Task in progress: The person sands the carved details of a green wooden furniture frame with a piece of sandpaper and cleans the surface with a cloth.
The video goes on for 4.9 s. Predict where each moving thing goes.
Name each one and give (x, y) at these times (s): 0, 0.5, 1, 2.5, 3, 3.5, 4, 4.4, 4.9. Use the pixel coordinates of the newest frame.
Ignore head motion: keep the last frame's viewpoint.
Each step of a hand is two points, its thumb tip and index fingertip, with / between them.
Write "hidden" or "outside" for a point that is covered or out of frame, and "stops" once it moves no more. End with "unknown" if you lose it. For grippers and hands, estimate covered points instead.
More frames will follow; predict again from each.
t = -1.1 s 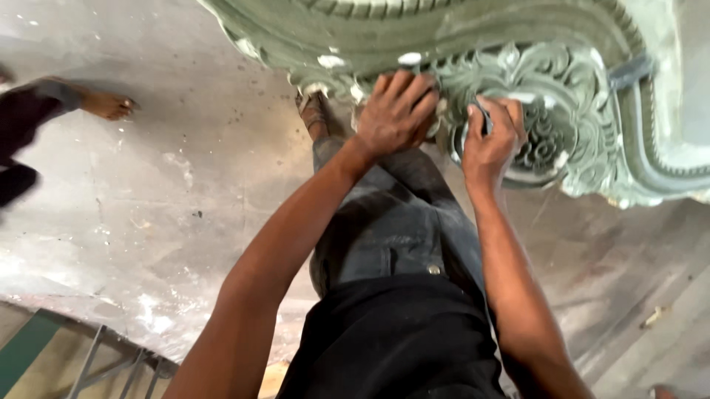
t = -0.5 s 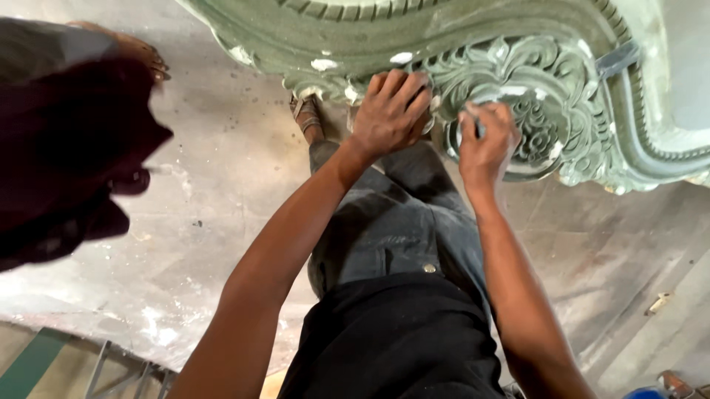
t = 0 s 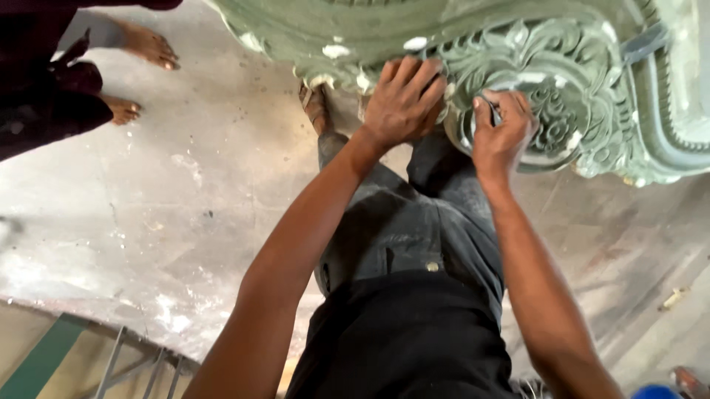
folded dark gray sandpaper: (493, 111) (502, 110) (498, 109) (484, 101) (500, 121) (480, 103) (515, 86) (488, 88) (475, 107)
left hand: (438, 97)/(441, 79) (437, 100)/(439, 84) (429, 104)/(431, 88) (427, 94)/(426, 83) (415, 106)/(424, 84) (414, 97)/(428, 74) (411, 102)/(420, 74) stops
right hand: (483, 103)/(491, 98) (483, 99)/(492, 97) (488, 95)/(493, 92) (471, 95)/(478, 89) (484, 102)/(487, 92) (465, 94)/(478, 89) (497, 82)/(502, 78) (470, 82)/(480, 78) (468, 97)/(477, 95)

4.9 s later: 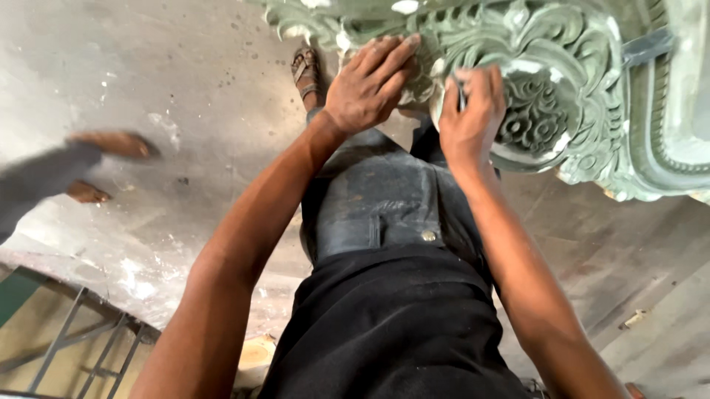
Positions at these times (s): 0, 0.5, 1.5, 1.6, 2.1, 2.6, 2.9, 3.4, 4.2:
folded dark gray sandpaper: (460, 93) (497, 80) (483, 102) (504, 72) (482, 34) (461, 43) (443, 43) (404, 17) (421, 36)
left hand: (399, 77)/(411, 58) (400, 83)/(409, 55) (401, 80)/(413, 57) (404, 81)/(414, 58) (404, 76)/(396, 55) (381, 69)/(379, 32) (381, 71)/(375, 48) (379, 59)/(316, 11) (380, 51)/(346, 4)
right hand: (455, 82)/(464, 80) (472, 73)/(480, 66) (469, 90)/(479, 81) (484, 57)/(493, 52) (458, 25)/(471, 19) (437, 36)/(448, 21) (420, 39)/(431, 23) (394, 36)/(396, 40) (397, 43)/(403, 29)

